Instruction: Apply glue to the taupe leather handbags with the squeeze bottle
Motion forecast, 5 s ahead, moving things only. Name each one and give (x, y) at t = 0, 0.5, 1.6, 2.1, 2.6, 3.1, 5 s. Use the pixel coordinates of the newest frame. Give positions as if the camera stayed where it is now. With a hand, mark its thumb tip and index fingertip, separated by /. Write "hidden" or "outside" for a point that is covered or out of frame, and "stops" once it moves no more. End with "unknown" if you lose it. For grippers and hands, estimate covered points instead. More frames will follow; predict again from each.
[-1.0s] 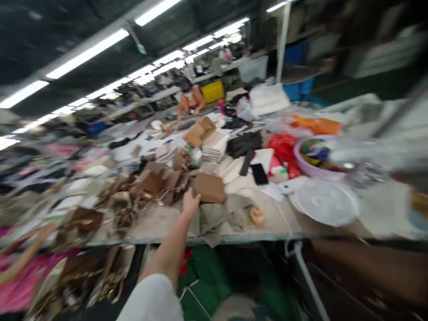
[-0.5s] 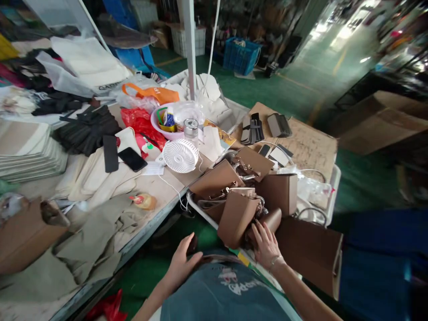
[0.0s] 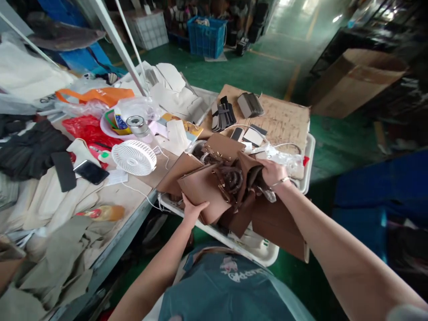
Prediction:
taupe leather handbag: (205, 192) (217, 162) (193, 189) (185, 188) (189, 175) (190, 178) (184, 196)
taupe leather handbag: (252, 177) (252, 156) (212, 184) (212, 184) (219, 189) (219, 195) (215, 190)
taupe leather handbag: (224, 148) (224, 148) (224, 148) (224, 148) (224, 148) (224, 148) (216, 160)
taupe leather handbag: (239, 214) (239, 214) (228, 220) (211, 219) (198, 215) stops
left hand: (210, 202)/(187, 191) (218, 166)/(200, 156) (194, 194)/(177, 175) (218, 231)/(214, 229) (197, 180)/(192, 176) (201, 176)/(202, 162) (191, 211)/(196, 208)
right hand: (261, 167)/(256, 161) (264, 155)/(259, 145) (254, 215)/(244, 220) (276, 219)/(269, 218) (245, 197)/(241, 187) (252, 214)/(236, 195) (218, 147)/(221, 148)

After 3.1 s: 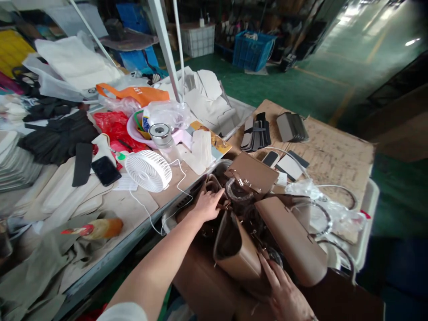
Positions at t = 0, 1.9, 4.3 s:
taupe leather handbag: (204, 203) (191, 226) hidden
taupe leather handbag: (239, 252) (235, 238) hidden
taupe leather handbag: (251, 176) (239, 188) (235, 237)
left hand: (218, 208)/(223, 190) (196, 260)/(204, 258) (219, 261)/(224, 236)
right hand: (282, 295)/(264, 257) (250, 178)/(252, 180) unknown

